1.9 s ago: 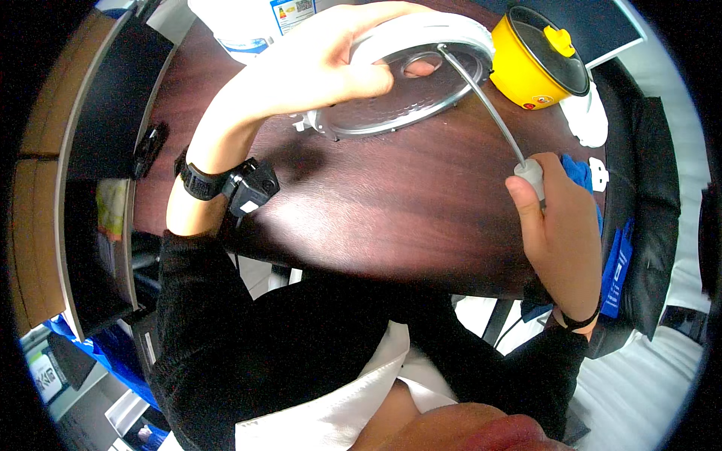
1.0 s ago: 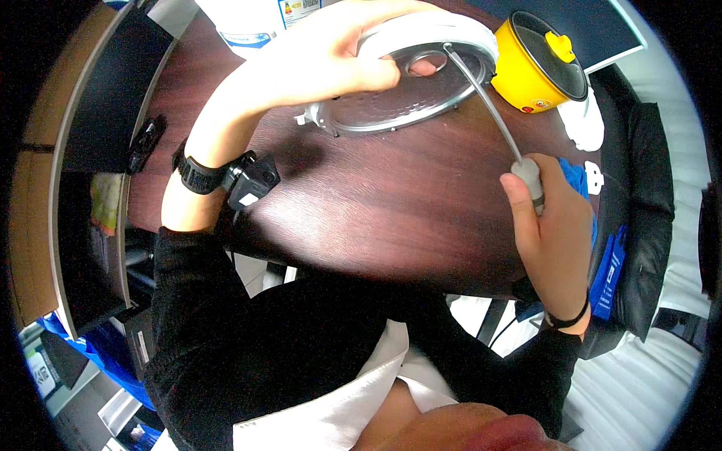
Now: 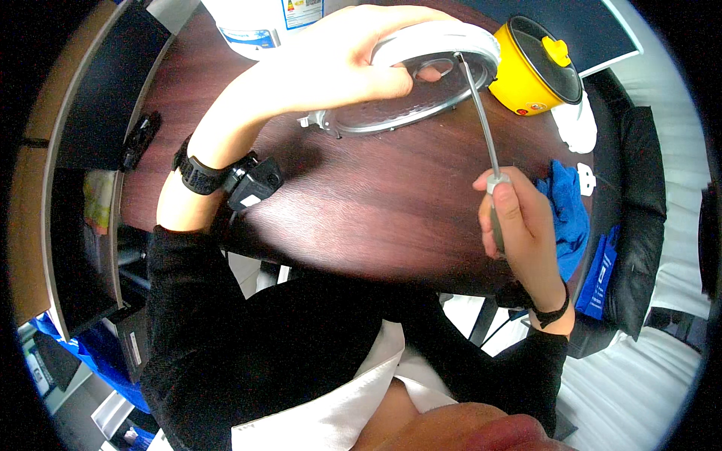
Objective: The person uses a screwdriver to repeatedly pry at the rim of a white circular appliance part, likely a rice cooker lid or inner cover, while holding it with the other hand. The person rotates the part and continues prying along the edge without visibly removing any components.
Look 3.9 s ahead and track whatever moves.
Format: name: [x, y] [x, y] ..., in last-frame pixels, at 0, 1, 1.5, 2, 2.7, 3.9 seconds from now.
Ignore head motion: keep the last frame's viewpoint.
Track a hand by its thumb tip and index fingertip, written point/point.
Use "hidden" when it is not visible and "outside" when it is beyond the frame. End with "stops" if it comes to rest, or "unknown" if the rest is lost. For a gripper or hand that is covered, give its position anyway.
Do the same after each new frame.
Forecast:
gray-handled flathead screwdriver: [493, 160] [495, 169] [498, 169] [497, 155] [483, 174] [494, 154]
left hand: [448, 87]/[470, 25] [472, 108]/[486, 23] [483, 107]/[488, 23] [468, 83]/[478, 23] [471, 85]/[474, 22] [483, 89]/[473, 15]
right hand: [494, 184]/[480, 192] [510, 176]/[472, 200] [504, 188]/[482, 203] [488, 182]/[502, 173] [499, 177]/[463, 209] [496, 165]/[489, 180]

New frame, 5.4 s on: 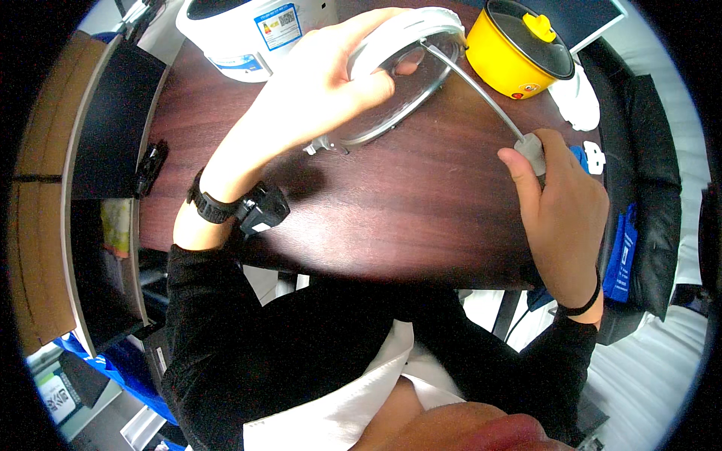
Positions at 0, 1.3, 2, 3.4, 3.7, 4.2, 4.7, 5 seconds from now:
white cooker lid with metal inner plate: [396, 81] [402, 83] [400, 80] [404, 81] [408, 82] stops
gray-handled flathead screwdriver: [510, 124] [498, 136] [498, 122] [490, 143] [493, 144] [506, 155] [503, 141] [506, 146]
left hand: [431, 80]/[431, 9] [423, 79]/[411, 5] [395, 72]/[421, 13] [423, 74]/[413, 8] [426, 83]/[419, 8] [426, 89]/[426, 15] [414, 80]/[427, 22] [425, 68]/[436, 11]
right hand: [502, 153]/[535, 147] [505, 135]/[499, 180] [503, 137]/[514, 162] [513, 130]/[496, 191] [512, 131]/[499, 196] [524, 149]/[502, 207] [512, 176]/[513, 151] [511, 182]/[515, 159]

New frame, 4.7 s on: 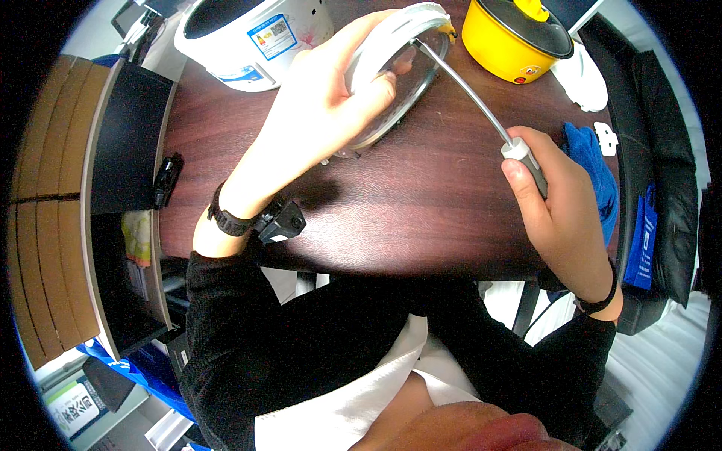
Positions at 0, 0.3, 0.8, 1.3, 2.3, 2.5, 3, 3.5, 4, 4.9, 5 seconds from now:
white cooker lid with metal inner plate: [399, 81] [398, 82] [400, 82] [404, 86] [402, 82] [402, 84] [402, 85] [401, 89] [400, 90] [372, 70] [365, 65]
gray-handled flathead screwdriver: [499, 127] [502, 132] [500, 127] [487, 134] [495, 123] [494, 125] [494, 125] [494, 134] [496, 138] [520, 89] [509, 89]
left hand: [398, 76]/[405, 19] [406, 64]/[412, 7] [406, 67]/[410, 10] [405, 79]/[407, 22] [399, 73]/[403, 22] [401, 72]/[401, 25] [403, 72]/[404, 25] [401, 78]/[401, 28] [401, 71]/[400, 23] [363, 47]/[362, 21] [352, 37]/[349, 18]
right hand: [511, 161]/[511, 137] [510, 167]/[513, 144] [511, 158]/[504, 139] [504, 163]/[498, 144] [509, 156]/[505, 135] [506, 158]/[503, 139] [505, 159]/[506, 138] [506, 161]/[496, 149] [508, 144]/[482, 165] [529, 107]/[503, 110] [516, 106]/[497, 111]

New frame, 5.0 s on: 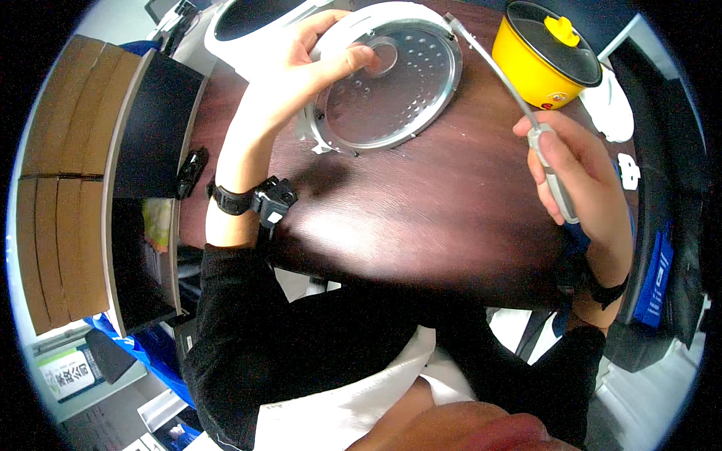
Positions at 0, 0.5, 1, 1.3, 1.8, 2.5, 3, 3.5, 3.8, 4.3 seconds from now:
white cooker lid with metal inner plate: [384, 81] [382, 81] [405, 75] [434, 77] [447, 99] [402, 67] [430, 65] [421, 70] stops
gray-handled flathead screwdriver: [529, 114] [510, 117] [546, 86] [551, 79] [560, 73] [531, 93] [534, 115] [523, 112] [530, 119] [526, 128]
left hand: [370, 52]/[370, 31] [362, 41]/[357, 34] [367, 38]/[363, 43] [362, 34]/[371, 42] [394, 57]/[396, 49] [393, 56]/[379, 44] [419, 36]/[404, 26] [425, 53]/[408, 36] [427, 65]/[410, 22] [419, 66]/[402, 25]
right hand: [535, 133]/[515, 136] [519, 139]/[520, 136] [524, 102]/[536, 113] [524, 90]/[532, 102] [525, 97]/[545, 97] [537, 132]/[543, 111] [549, 160]/[552, 131] [546, 158]/[548, 128] [550, 165]/[552, 137] [537, 167]/[533, 153]

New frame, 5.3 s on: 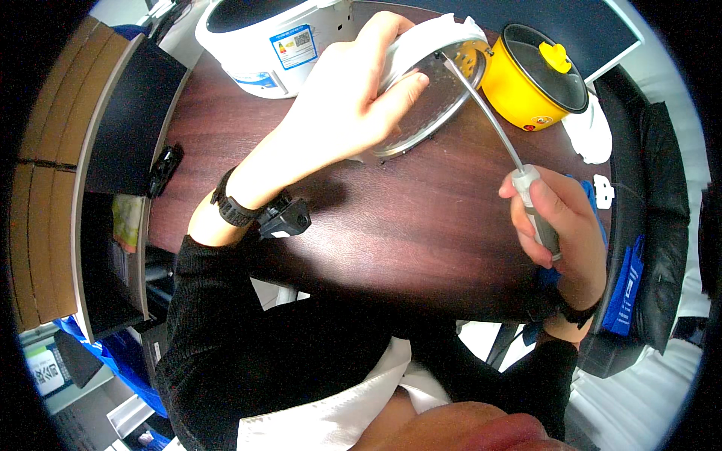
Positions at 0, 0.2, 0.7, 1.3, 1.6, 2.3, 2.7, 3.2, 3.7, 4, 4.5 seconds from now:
white cooker lid with metal inner plate: [430, 88] [426, 89] [434, 92] [428, 92] [434, 96] [437, 99] [433, 99] [429, 98] [429, 97] [431, 103] [421, 100]
gray-handled flathead screwdriver: [514, 156] [509, 145] [516, 150] [513, 142] [527, 145] [522, 154] [520, 145] [508, 162] [511, 152] [511, 167] [505, 149]
left hand: [424, 78]/[413, 37] [427, 69]/[414, 39] [424, 79]/[416, 44] [433, 71]/[421, 41] [436, 77]/[424, 43] [438, 85]/[427, 52] [429, 84]/[424, 44] [425, 78]/[417, 43] [429, 76]/[419, 42] [428, 85]/[421, 46] [425, 73]/[417, 36]
right hand: [528, 179]/[502, 196] [529, 169]/[503, 182] [526, 186]/[519, 185] [524, 182]/[525, 173] [534, 178]/[546, 163] [531, 192]/[535, 183] [534, 182]/[540, 164] [519, 194]/[509, 205] [516, 191]/[524, 182] [514, 205]/[519, 200] [510, 189]/[507, 188]

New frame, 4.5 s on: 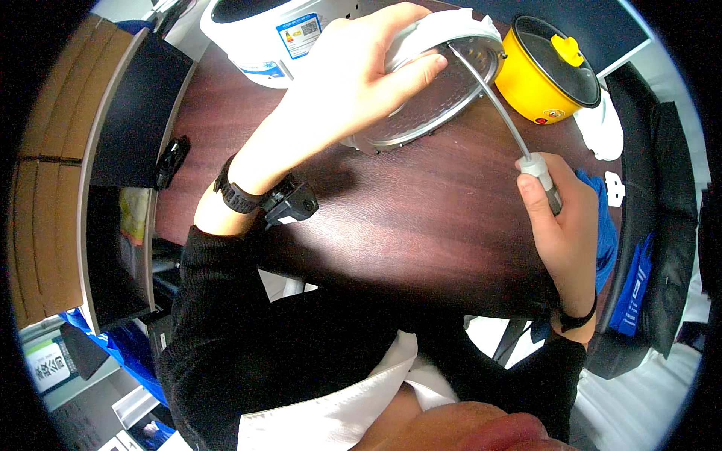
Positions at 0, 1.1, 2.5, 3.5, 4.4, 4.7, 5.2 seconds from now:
white cooker lid with metal inner plate: [432, 86] [452, 86] [434, 89] [435, 86] [428, 84] [431, 86] [426, 82]
gray-handled flathead screwdriver: [518, 138] [544, 148] [534, 154] [531, 166] [514, 144] [528, 143] [500, 157]
left hand: [436, 59]/[427, 22] [455, 87]/[446, 36] [434, 81]/[430, 35] [433, 83]/[428, 30] [425, 69]/[424, 28] [427, 76]/[425, 30] [425, 73]/[415, 22]
right hand: [523, 178]/[519, 177] [554, 187]/[557, 178] [541, 195]/[545, 173] [546, 184]/[524, 214] [522, 180]/[529, 172] [538, 179]/[551, 162] [510, 176]/[487, 203]

